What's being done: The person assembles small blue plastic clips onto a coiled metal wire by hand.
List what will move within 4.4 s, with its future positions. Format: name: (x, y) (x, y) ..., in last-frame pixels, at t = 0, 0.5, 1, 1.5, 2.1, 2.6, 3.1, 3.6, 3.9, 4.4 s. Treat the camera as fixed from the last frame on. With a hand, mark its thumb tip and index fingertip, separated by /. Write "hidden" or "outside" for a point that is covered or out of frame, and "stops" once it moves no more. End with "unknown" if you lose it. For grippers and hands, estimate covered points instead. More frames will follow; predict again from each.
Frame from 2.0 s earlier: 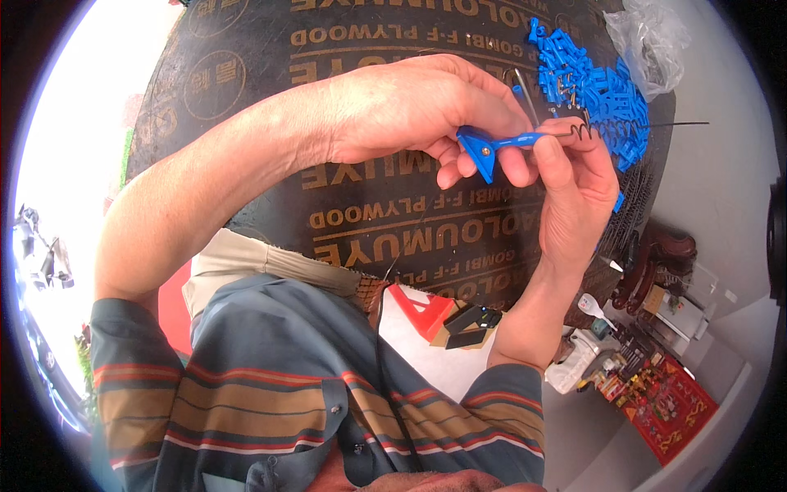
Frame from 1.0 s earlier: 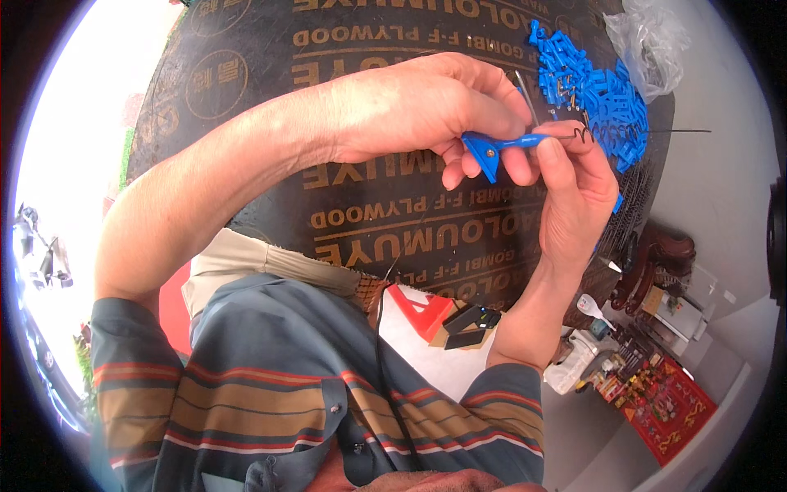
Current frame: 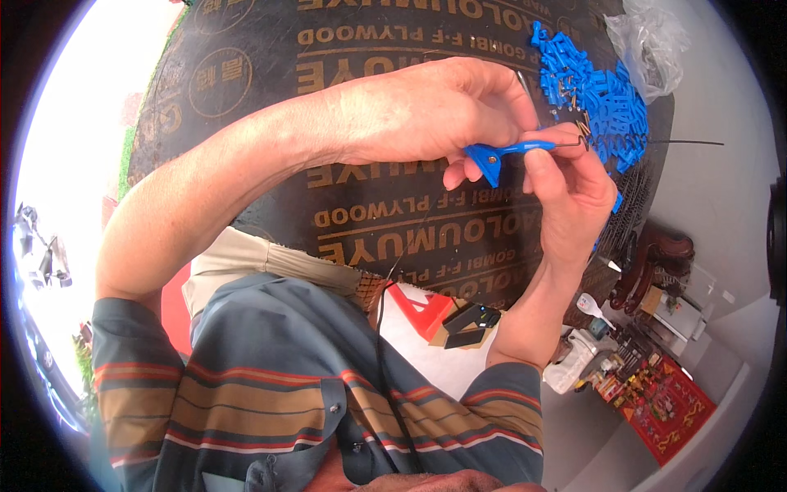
blue plastic clip with stem: (492, 159) (470, 171) (478, 192) (529, 192) (547, 160) (550, 162) (547, 175) (547, 181) (543, 179) (507, 142)
coiled black metal wire: (615, 143) (568, 140) (550, 133) (546, 82) (546, 31) (549, 36) (558, 43) (565, 46) (580, 46) (597, 150)
left hand: (519, 138)/(519, 141) (537, 125)/(529, 123) (536, 156)/(538, 144) (540, 146)/(542, 143) (539, 102)/(540, 98) (546, 107)/(550, 110) (544, 120)/(550, 123) (544, 129)/(548, 128) (540, 140)/(544, 135) (492, 137)/(510, 120)
right hand: (524, 152)/(528, 136) (498, 163)/(503, 151) (501, 172)/(502, 155) (543, 155)/(516, 145) (538, 180)/(539, 114) (517, 180)/(548, 128) (494, 190)/(559, 159) (494, 199)/(562, 155) (486, 190)/(572, 123) (532, 135)/(542, 120)

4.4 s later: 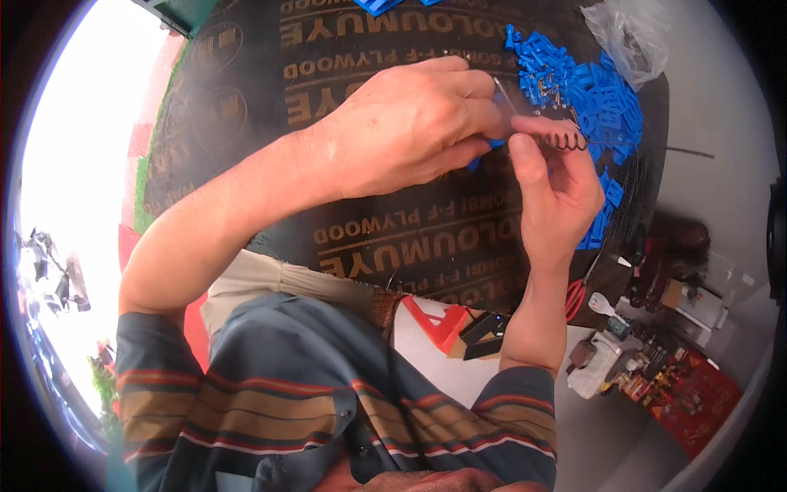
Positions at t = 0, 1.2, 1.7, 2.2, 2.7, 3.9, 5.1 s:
blue plastic clip with stem: (488, 148) (487, 148) (493, 129) (487, 128) (486, 130) (486, 135) (485, 138)
coiled black metal wire: (578, 143) (583, 159) (621, 168) (615, 176) stops
left hand: (473, 145)/(488, 127) (478, 154)/(480, 141) (503, 148)/(511, 126) (503, 147)/(509, 125) (507, 156)/(517, 130) (512, 160)/(521, 139) (509, 164)/(517, 141)
right hand: (512, 137)/(520, 122) (514, 144)/(529, 135) (580, 147)/(581, 133) (561, 159)/(573, 139) (556, 159)/(563, 146) (560, 161)/(566, 149) (539, 163)/(552, 148)

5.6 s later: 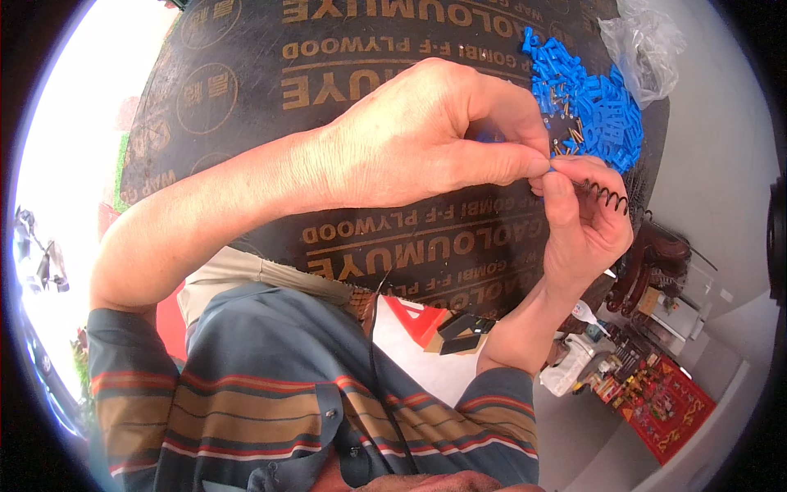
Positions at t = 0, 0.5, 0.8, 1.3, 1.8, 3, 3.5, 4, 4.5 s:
blue plastic clip with stem: (489, 137) (495, 139) (499, 146) (502, 148) (500, 151) (485, 140) stops
coiled black metal wire: (615, 200) (617, 196) (621, 193) (621, 189) (617, 185) (602, 183) (611, 187) stops
left hand: (529, 173)/(528, 157) (536, 164)/(539, 160) (533, 164)/(540, 161) (530, 165)/(539, 156) (521, 165)/(526, 158) (507, 163)/(513, 139) (512, 167)/(527, 145) stops
right hand: (547, 174)/(562, 163) (547, 174)/(564, 161) (550, 171)/(565, 161) (552, 169)/(564, 157) (551, 169)/(563, 157) (534, 160)/(542, 153) (544, 169)/(555, 157) stops

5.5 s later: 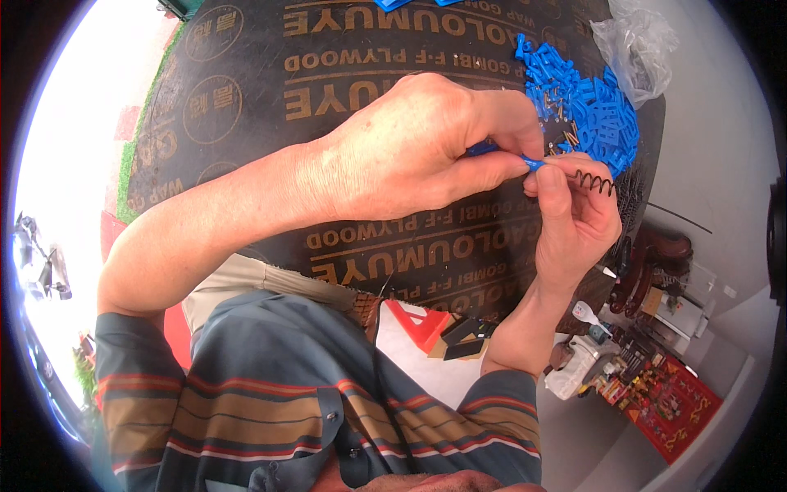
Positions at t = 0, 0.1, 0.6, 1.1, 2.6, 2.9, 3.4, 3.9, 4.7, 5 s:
blue plastic clip with stem: (484, 149) (484, 149) (487, 147) (499, 172) (484, 182) (483, 181) (479, 185) (485, 189) (480, 184) (478, 182)
coiled black metal wire: (604, 186) (604, 186) (607, 181) (610, 173) (603, 163) (602, 163) (601, 161) stops
left hand: (510, 166)/(521, 149) (511, 166)/(521, 149) (520, 174)/(523, 159) (518, 172)/(526, 166) (534, 158)/(521, 172) (530, 154)/(519, 171) (537, 169)/(519, 180) (528, 168)/(525, 174) (527, 155)/(517, 175) (528, 147)/(516, 173)

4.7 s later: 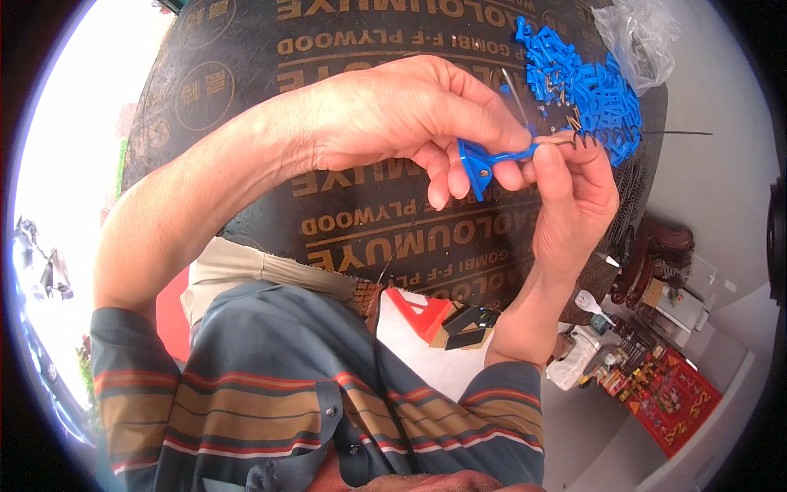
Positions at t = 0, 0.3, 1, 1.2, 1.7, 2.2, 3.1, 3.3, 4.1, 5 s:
left hand: (529, 135)/(520, 156) (530, 127)/(518, 155) (527, 137)/(518, 154) (525, 140)/(516, 158) (520, 162)/(512, 162) (519, 162)/(514, 163) (527, 133)/(516, 152) (527, 135)/(513, 153) (530, 145)/(515, 159) (525, 158)/(516, 163)

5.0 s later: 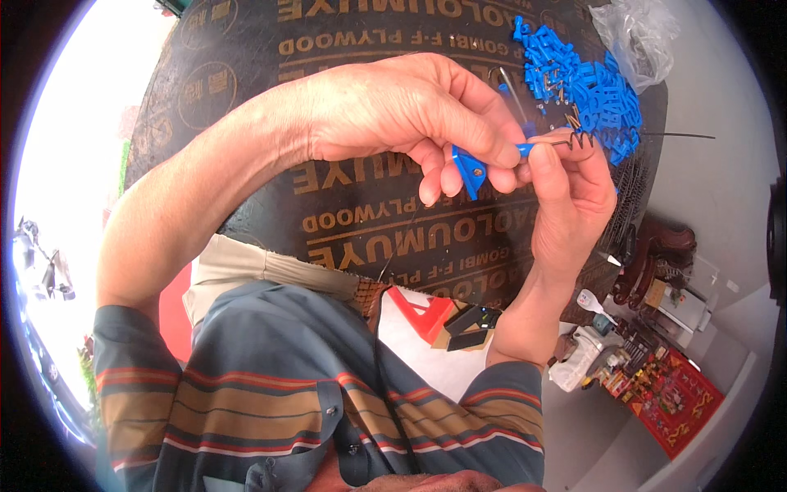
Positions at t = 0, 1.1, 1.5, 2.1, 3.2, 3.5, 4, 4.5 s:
blue plastic clip with stem: (472, 170) (480, 135) (473, 142) (472, 144) (473, 153) (473, 152) (471, 151) (465, 149)
coiled black metal wire: (601, 139) (570, 117) (561, 116) (584, 124) (601, 130) (600, 130) (599, 130) (597, 136)
left hand: (522, 155)/(514, 160) (508, 136)/(506, 144) (508, 124)/(497, 137) (510, 119)/(505, 136) (508, 129)/(511, 139) (506, 127)/(507, 136) (512, 124)/(506, 139) (507, 125)/(502, 141)
right hand: (536, 150)/(541, 139) (531, 121)/(530, 126) (524, 126)/(520, 126) (524, 132)/(524, 128) (533, 140)/(536, 132) (533, 139)/(534, 131) (529, 141)/(533, 130) (525, 142)/(527, 134)

